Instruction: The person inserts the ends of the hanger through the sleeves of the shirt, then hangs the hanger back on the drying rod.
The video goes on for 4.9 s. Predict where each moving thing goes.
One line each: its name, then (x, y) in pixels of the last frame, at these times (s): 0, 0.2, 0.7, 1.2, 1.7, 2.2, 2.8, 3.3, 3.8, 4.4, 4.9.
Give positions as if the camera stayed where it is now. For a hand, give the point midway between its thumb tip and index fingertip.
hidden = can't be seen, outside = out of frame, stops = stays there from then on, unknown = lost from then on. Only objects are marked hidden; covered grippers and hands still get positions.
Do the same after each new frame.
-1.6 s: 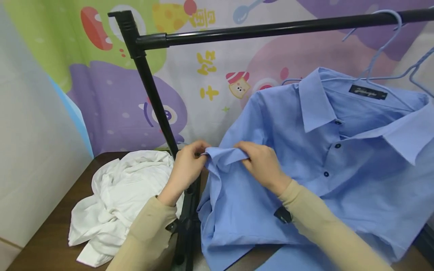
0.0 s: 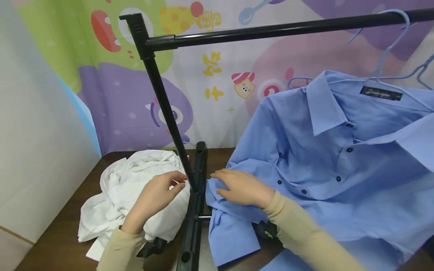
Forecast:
white button-up shirt: (132, 194) (132, 194) (132, 194) (132, 194) (142, 198) (144, 198) (139, 201) (134, 204) (132, 214) (153, 211) (179, 209)
left hand: (186, 180) (166, 172) (137, 166) (134, 176) (138, 184) (144, 189) (141, 182) (138, 176) (150, 180) (171, 186) (178, 222)
right hand: (211, 181) (197, 184) (166, 203) (161, 207) (163, 210) (163, 200) (156, 191) (161, 190) (173, 184) (206, 167) (228, 165)

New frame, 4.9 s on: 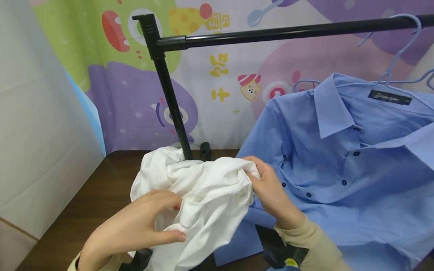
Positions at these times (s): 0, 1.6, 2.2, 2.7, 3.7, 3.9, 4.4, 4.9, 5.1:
white button-up shirt: (197, 205) (237, 223) (235, 227) (235, 230) (253, 221) (253, 221) (245, 222) (241, 221) (238, 220)
left hand: (183, 221) (209, 206) (212, 201) (206, 197) (222, 183) (223, 191) (206, 213) (210, 193) (207, 176)
right hand: (234, 166) (284, 189) (264, 245) (261, 210) (297, 163) (292, 159) (277, 160) (269, 161) (268, 161)

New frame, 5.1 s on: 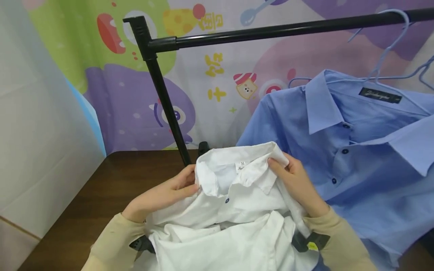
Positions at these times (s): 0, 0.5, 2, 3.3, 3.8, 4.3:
white button-up shirt: (232, 217) (228, 215) (234, 213) (243, 217) stops
left hand: (202, 175) (198, 170) (205, 161) (208, 158) stops
right hand: (263, 158) (262, 159) (255, 166) (322, 148) unknown

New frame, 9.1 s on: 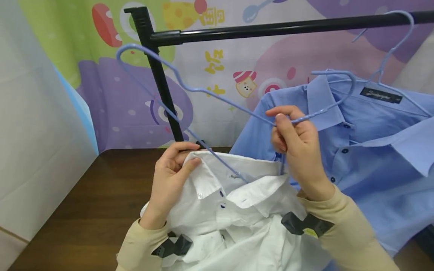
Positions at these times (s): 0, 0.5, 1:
blue wire hanger: hidden (268, 141) (276, 153)

